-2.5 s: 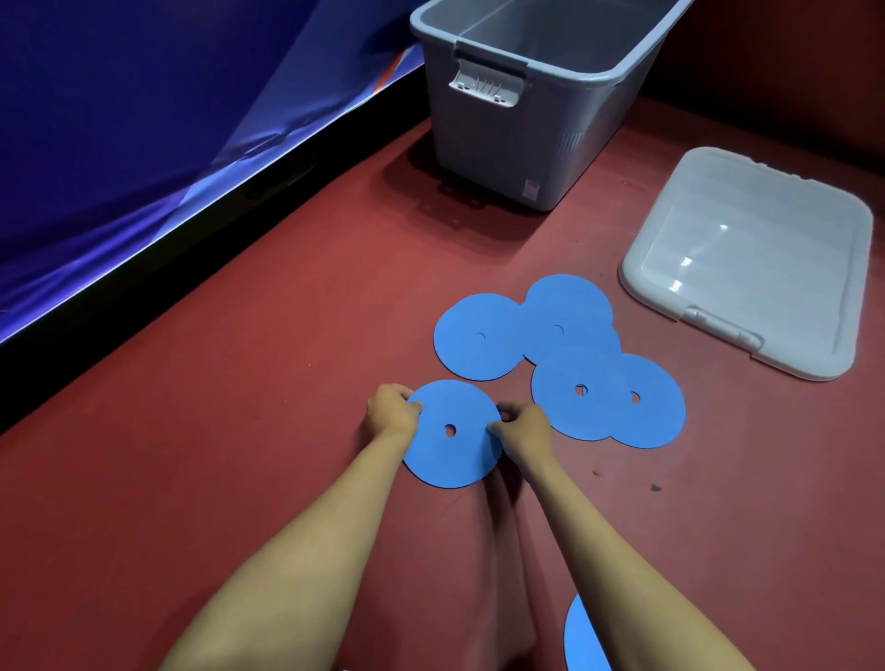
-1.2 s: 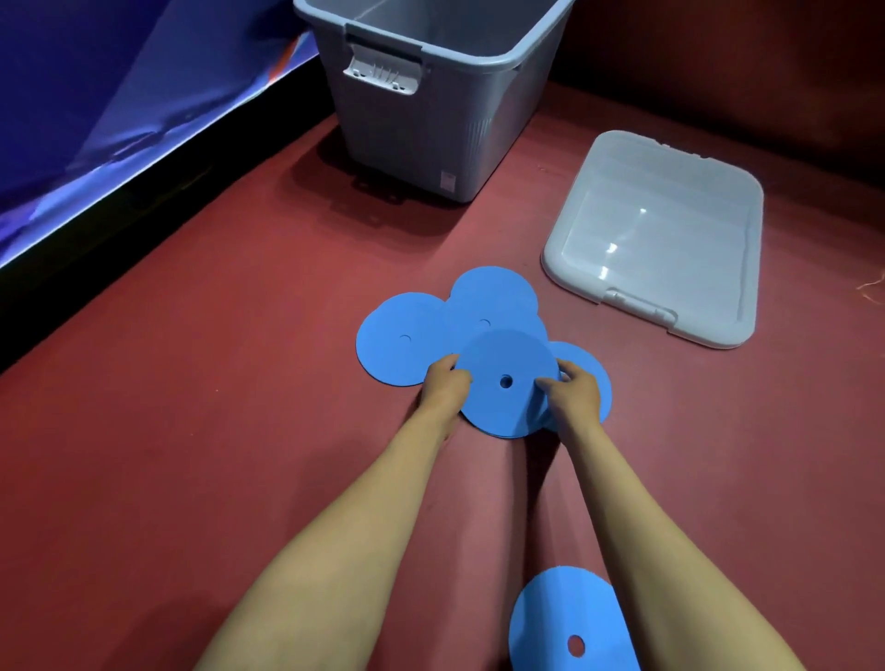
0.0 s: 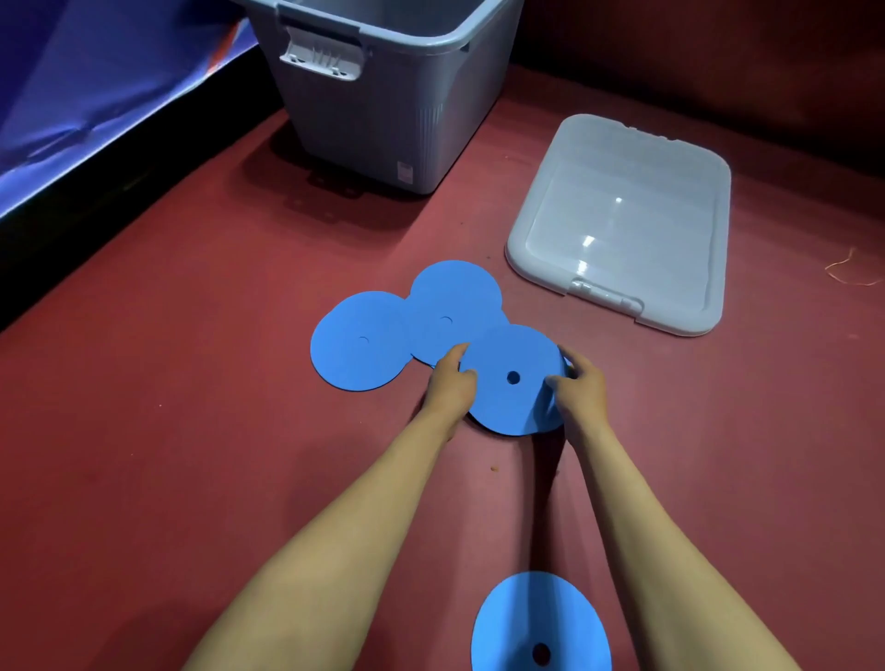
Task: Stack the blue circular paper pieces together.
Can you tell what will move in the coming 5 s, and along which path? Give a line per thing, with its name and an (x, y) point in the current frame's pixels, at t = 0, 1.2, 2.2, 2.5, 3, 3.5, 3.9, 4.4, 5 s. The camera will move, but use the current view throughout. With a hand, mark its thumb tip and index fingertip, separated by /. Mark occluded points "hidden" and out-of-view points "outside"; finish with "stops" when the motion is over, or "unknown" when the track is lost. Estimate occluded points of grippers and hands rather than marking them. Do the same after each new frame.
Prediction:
blue paper disc: (513, 378) (528, 387) (532, 373) (482, 365) (383, 352) (367, 346) (378, 354) (399, 366) (438, 332)
left hand: (469, 379)/(482, 348) (492, 384)/(508, 370) (476, 362)/(480, 336) (433, 350)/(433, 337) (339, 359)/(334, 341) (324, 354)/(325, 337) (338, 368)/(328, 355) (356, 363)/(370, 348) (393, 345)/(399, 328)
right hand: (552, 387)/(549, 349) (569, 393)/(568, 367) (574, 373)/(576, 336) (519, 367)/(512, 334) (411, 341)/(417, 318) (395, 341)/(406, 311) (410, 349)/(414, 308) (431, 362)/(444, 328) (474, 329)/(482, 296)

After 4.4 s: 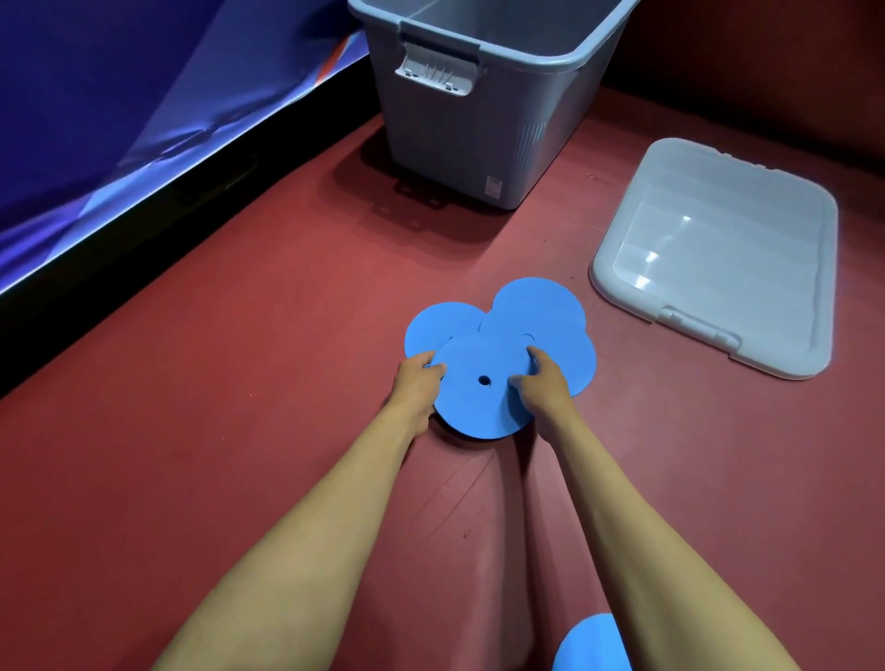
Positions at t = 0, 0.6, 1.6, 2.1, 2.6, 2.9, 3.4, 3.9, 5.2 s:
blue paper disc: (484, 380) (525, 350) (532, 350) (506, 354) (465, 347) (465, 346) (463, 345) (450, 349) (549, 353)
left hand: (443, 373)/(458, 360) (480, 359)/(487, 343) (492, 349)/(491, 321) (467, 352)/(458, 342) (428, 342)/(406, 349) (428, 340)/(411, 346) (429, 346)/(426, 340) (411, 352)/(399, 327) (516, 349)/(526, 328)
right hand: (517, 379)/(530, 347) (563, 350)/(571, 318) (573, 358)/(579, 329) (545, 354)/(553, 328) (496, 351)/(510, 319) (492, 350)/(503, 327) (489, 352)/(502, 324) (490, 360)/(495, 325) (584, 366)/(587, 338)

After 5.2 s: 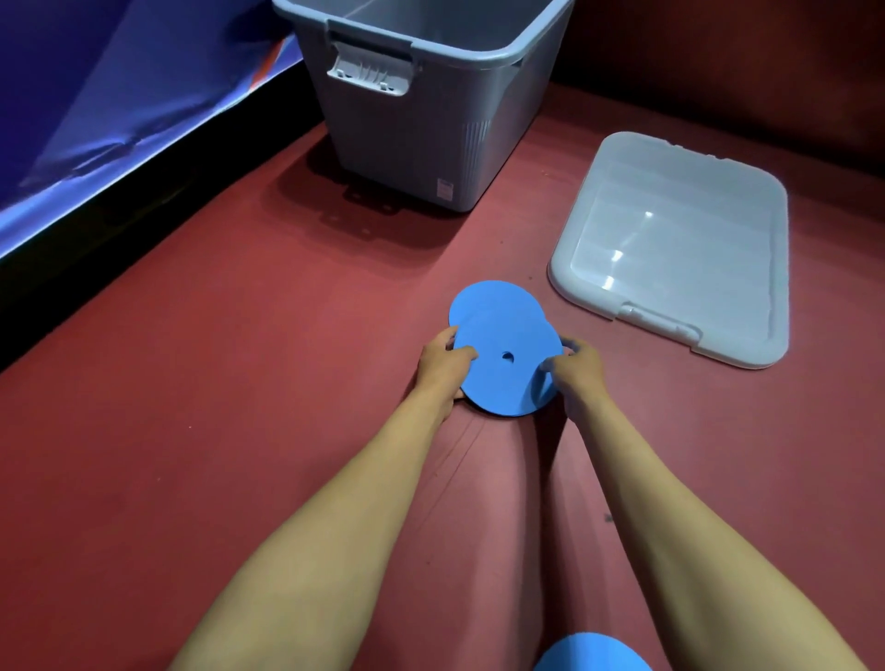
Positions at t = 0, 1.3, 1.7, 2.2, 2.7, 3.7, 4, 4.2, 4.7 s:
blue paper disc: (507, 358) (507, 359) (503, 324) (501, 319) (509, 333) (552, 425) (585, 490) (596, 522) (619, 637)
left hand: (472, 357)/(480, 335) (457, 370)/(465, 349) (458, 341)/(465, 324) (462, 327)/(470, 311) (469, 338)/(461, 317) (506, 406)/(499, 398) (538, 467)/(528, 451) (549, 493)/(544, 473) (569, 581)/(567, 572)
right hand: (545, 369)/(547, 340) (547, 372)/(546, 335) (538, 338)/(539, 310) (535, 333)/(534, 308) (543, 348)/(547, 321) (594, 419)/(594, 400) (628, 485)/(624, 473) (639, 520)/(642, 514) (653, 621)/(682, 620)

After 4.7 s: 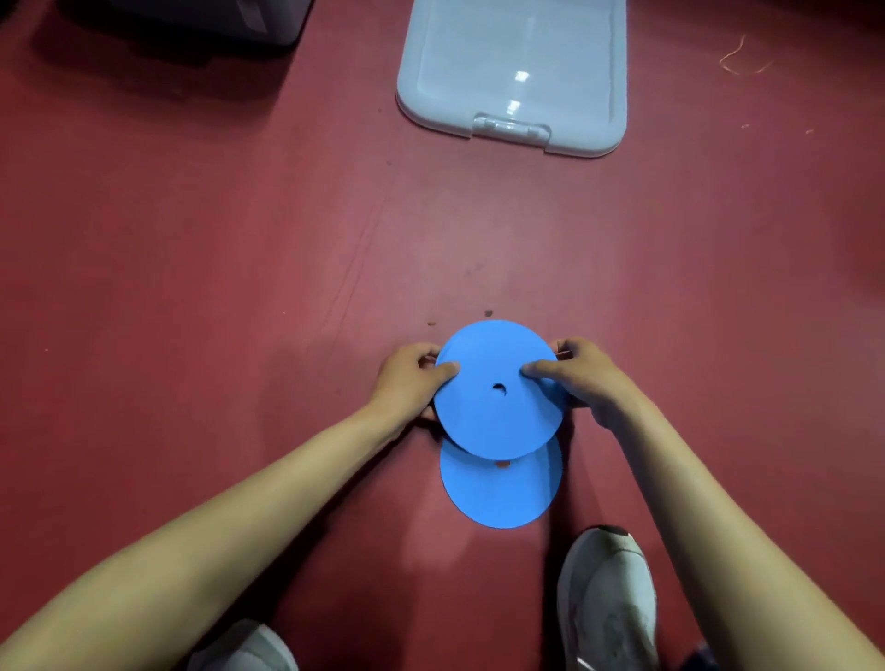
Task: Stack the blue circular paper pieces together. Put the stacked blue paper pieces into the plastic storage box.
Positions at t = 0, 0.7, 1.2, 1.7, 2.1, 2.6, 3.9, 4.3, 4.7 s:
blue paper disc: (499, 389) (508, 453) (500, 445) (468, 368) (422, 312) (393, 336) (289, 140) outside outside
blue paper disc: (501, 465) (501, 465) (488, 461) (462, 382) (423, 336) hidden hidden hidden hidden
left hand: (454, 364)/(454, 360) (464, 435)/(468, 421) (460, 428)/(445, 440) (425, 342)/(422, 334) (366, 288)/(362, 268) (359, 286)/(356, 268) (223, 102)/(221, 67) outside outside
right hand: (521, 368)/(543, 362) (535, 442)/(553, 427) (524, 424)/(543, 410) (495, 349)/(504, 318) (450, 299)/(456, 264) (422, 324)/(426, 286) (317, 104)/(325, 102) outside outside

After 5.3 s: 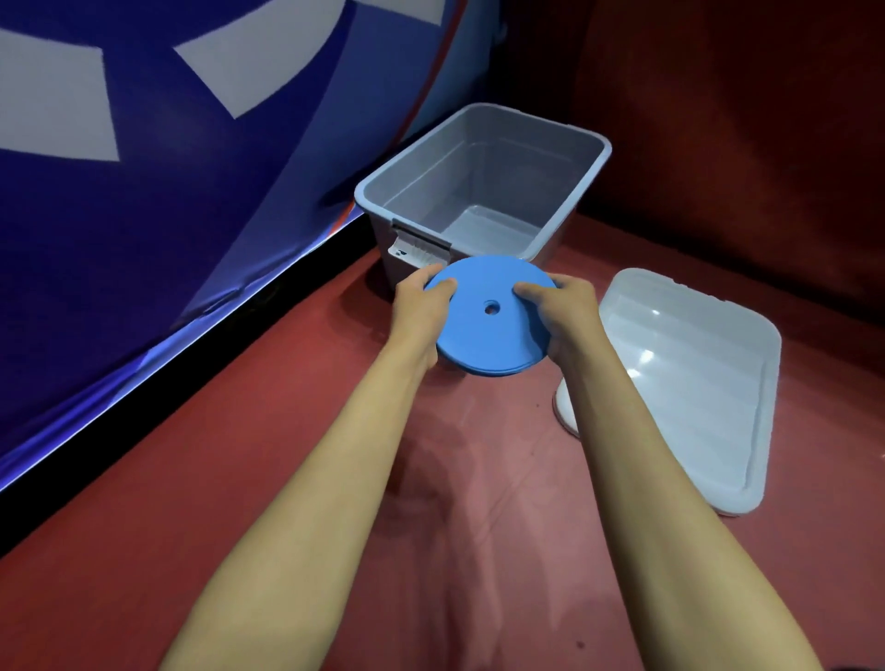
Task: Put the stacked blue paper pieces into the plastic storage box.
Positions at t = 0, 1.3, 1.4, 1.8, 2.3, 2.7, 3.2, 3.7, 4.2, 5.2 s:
blue paper disc: (492, 309) (532, 166) (526, 164) (497, 149) (503, 155) (494, 182) (491, 234) stops
left hand: (453, 288)/(460, 275) (505, 135)/(504, 128) (500, 134)/(503, 128) (474, 124)/(478, 117) (480, 132)/(479, 128) (475, 160)/(477, 157) (473, 221)/(473, 216) (469, 222)/(474, 219) (497, 171)/(486, 178) (615, 138)/(624, 152)
right hand: (515, 287)/(519, 283) (554, 148)/(558, 146) (547, 145)/(550, 143) (516, 134)/(517, 135) (523, 142)/(522, 141) (511, 171)/(516, 171) (509, 226)/(508, 223) (511, 232)/(512, 232) (517, 189)/(521, 192) (629, 149)/(621, 140)

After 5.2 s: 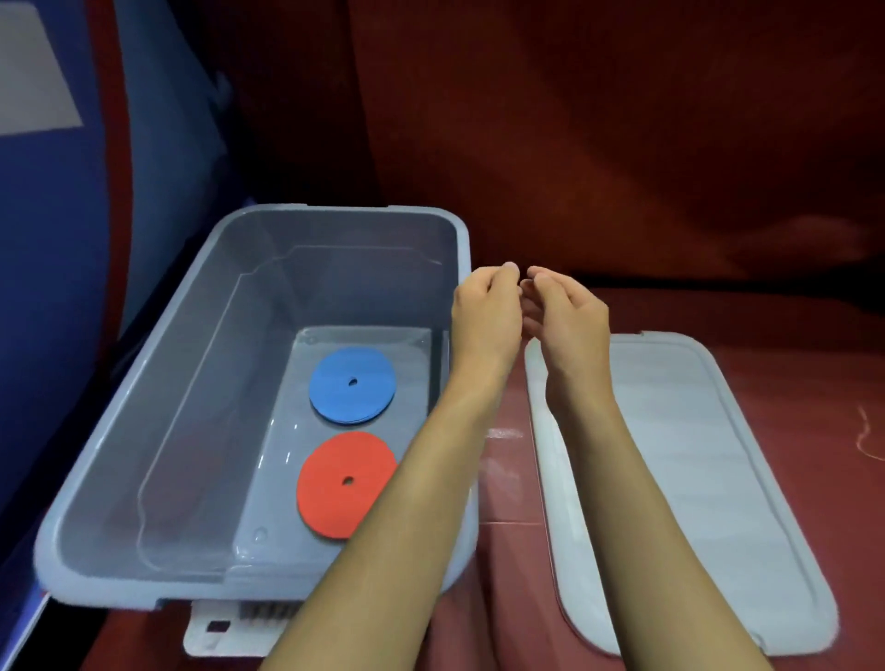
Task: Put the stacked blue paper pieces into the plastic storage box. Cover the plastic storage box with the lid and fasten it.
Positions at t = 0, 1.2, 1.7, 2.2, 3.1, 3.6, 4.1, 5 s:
translucent plastic box lid: (671, 480) (671, 480) (671, 480) (671, 480) (581, 466) (595, 464) (659, 417) (445, 379)
left hand: (513, 272)/(535, 288) (596, 438)/(588, 441) (594, 452)/(586, 452) (532, 456)/(515, 440) (529, 441)/(485, 442) (557, 427)/(513, 425) (609, 373)/(559, 365) (337, 298)/(294, 295)
right hand: (539, 279)/(521, 270) (658, 433)/(637, 454) (651, 437)/(625, 443) (665, 442)/(640, 453) (668, 472)/(709, 479) (695, 456)/(747, 492) (826, 387)/(878, 437) (581, 326)/(635, 364)

